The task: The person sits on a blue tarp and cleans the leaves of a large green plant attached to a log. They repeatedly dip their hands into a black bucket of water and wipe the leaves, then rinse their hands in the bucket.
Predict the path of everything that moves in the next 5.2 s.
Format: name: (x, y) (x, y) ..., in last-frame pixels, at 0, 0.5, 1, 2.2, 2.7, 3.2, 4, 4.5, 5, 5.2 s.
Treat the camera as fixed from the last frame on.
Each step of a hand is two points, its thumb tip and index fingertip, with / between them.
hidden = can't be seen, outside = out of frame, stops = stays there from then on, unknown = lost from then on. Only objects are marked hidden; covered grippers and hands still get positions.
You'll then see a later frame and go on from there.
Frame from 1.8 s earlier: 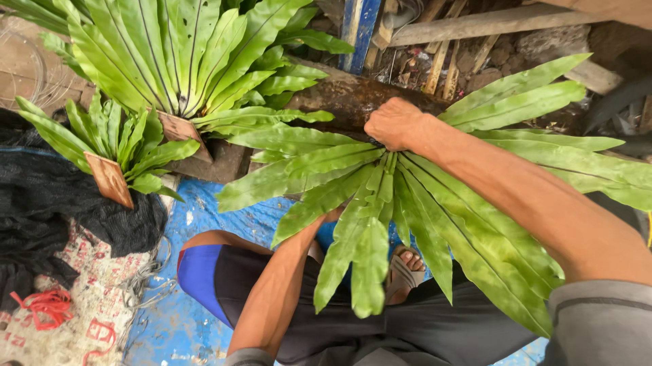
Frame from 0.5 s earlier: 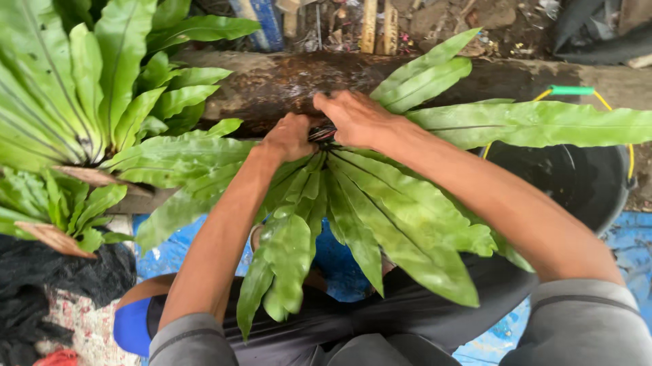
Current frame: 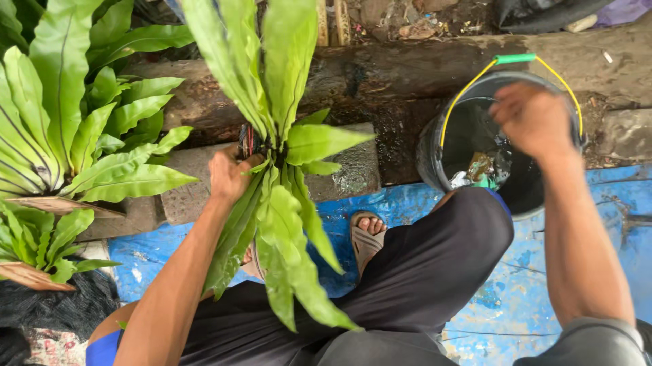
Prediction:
large green fern with black root base: (277, 153) (273, 133) (270, 114) (266, 111) (270, 111) (267, 109) (251, 80) (232, 88) (186, 91) (200, 83)
small yellow-brown sponge: (479, 166) (440, 126) (346, 31) hidden hidden hidden hidden hidden hidden hidden
left hand: (257, 160)/(247, 161) (251, 143)/(223, 130) (251, 140)/(217, 129) (252, 134)/(220, 127) (253, 140)/(223, 121) (248, 135)/(222, 124) (273, 151)/(226, 121) (273, 180)/(193, 151) (188, 149)/(191, 148) (202, 144)/(208, 143)
right hand: (500, 107)/(500, 101) (457, 175)/(459, 160) (355, 60)/(337, 16) (229, 91)/(252, 86) (465, 135)/(473, 125) (329, 104)/(317, 72) (243, 139)/(245, 121) (230, 153)/(224, 134) (220, 163)/(200, 148) (234, 153)/(215, 139)

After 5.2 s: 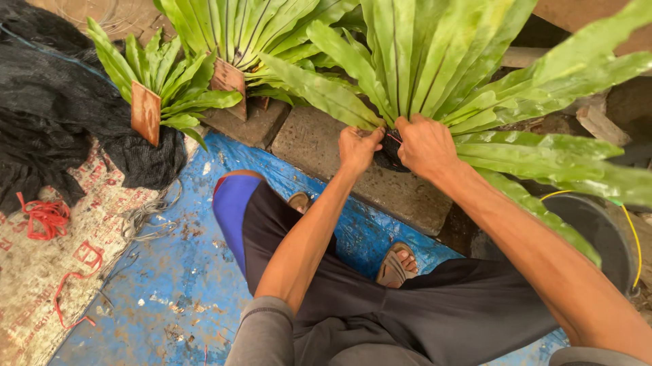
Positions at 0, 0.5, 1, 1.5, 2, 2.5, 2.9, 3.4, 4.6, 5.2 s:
large green fern with black root base: (428, 91) (452, 111) (468, 123) (472, 133) (481, 163) (484, 166) (495, 166) (498, 168) (499, 177) (505, 176)
small yellow-brown sponge: hidden hidden hidden hidden hidden hidden hidden (467, 172) (451, 167) (452, 164)
left hand: (382, 126)/(380, 129) (407, 135)/(404, 132) (416, 133)/(419, 135) (420, 150)/(418, 148) (428, 164)/(420, 157) (429, 168)/(421, 159) (435, 162)/(430, 160) (436, 156)/(434, 160) (431, 162)/(430, 171) (434, 159)/(443, 167)
right hand: (406, 146)/(405, 128) (431, 159)/(429, 142) (442, 160)/(443, 145) (452, 166)/(450, 154) (565, 267)/(568, 270) (518, 326)/(526, 321) (532, 314)/(535, 314) (467, 173)/(476, 168) (443, 184)/(453, 168) (446, 185)/(449, 165)

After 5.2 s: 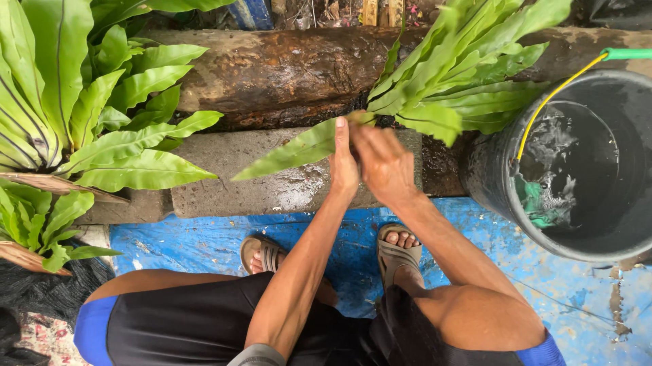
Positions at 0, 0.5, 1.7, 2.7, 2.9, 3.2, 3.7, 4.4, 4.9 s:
large green fern with black root base: (433, 86) (437, 84) (432, 75) (414, 69) (416, 57) (415, 48) (392, 51) (394, 70) (437, 73)
small yellow-brown sponge: (359, 119) (345, 123) (313, 130) (255, 131) (254, 118) (233, 105) (209, 101) (360, 169) (346, 121)
left hand: (338, 123)/(361, 116) (320, 124)/(343, 114) (295, 131)/(322, 114) (240, 143)/(280, 100) (220, 137)/(262, 91) (205, 132)/(242, 78) (189, 147)/(205, 79) (161, 116)/(187, 76) (334, 173)/(345, 145)
right hand: (368, 147)/(355, 124) (362, 144)/(348, 124) (332, 157)/(317, 138) (286, 153)/(261, 133) (292, 142)/(261, 116) (260, 123)/(235, 106) (235, 114)/(211, 101) (372, 174)/(371, 159) (386, 122)/(365, 123)

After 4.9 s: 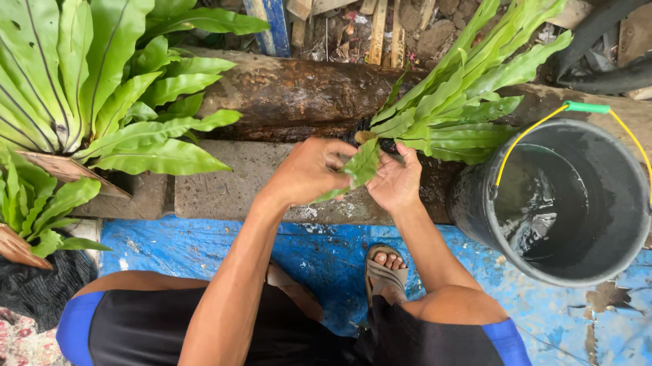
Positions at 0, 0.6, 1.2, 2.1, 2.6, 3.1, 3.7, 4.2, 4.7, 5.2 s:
large green fern with black root base: (443, 107) (445, 106) (460, 102) (466, 103) (473, 101) (474, 98) (478, 101) (464, 110) (471, 110) (454, 100)
small yellow-brown sponge: (364, 137) (375, 166) (386, 193) (407, 145) (424, 146) (437, 152) (452, 160) outside hidden hidden
left hand: (349, 182)/(359, 159) (352, 134)/(362, 117) (399, 138)/(401, 128) (388, 147)/(406, 128) (409, 158)/(410, 143) (434, 172)/(437, 138) (441, 170)/(439, 150) (398, 177)/(405, 118) (393, 175)/(395, 122) (360, 172)/(355, 134)
right hand: (392, 146)/(373, 145) (388, 146)/(382, 143) (400, 190)/(385, 180) (398, 151)/(394, 141) (442, 153)/(434, 145) (454, 160)/(453, 151) (477, 166)/(470, 160) (627, 188)/(635, 181) (525, 190)/(526, 181) (408, 152)/(405, 136)

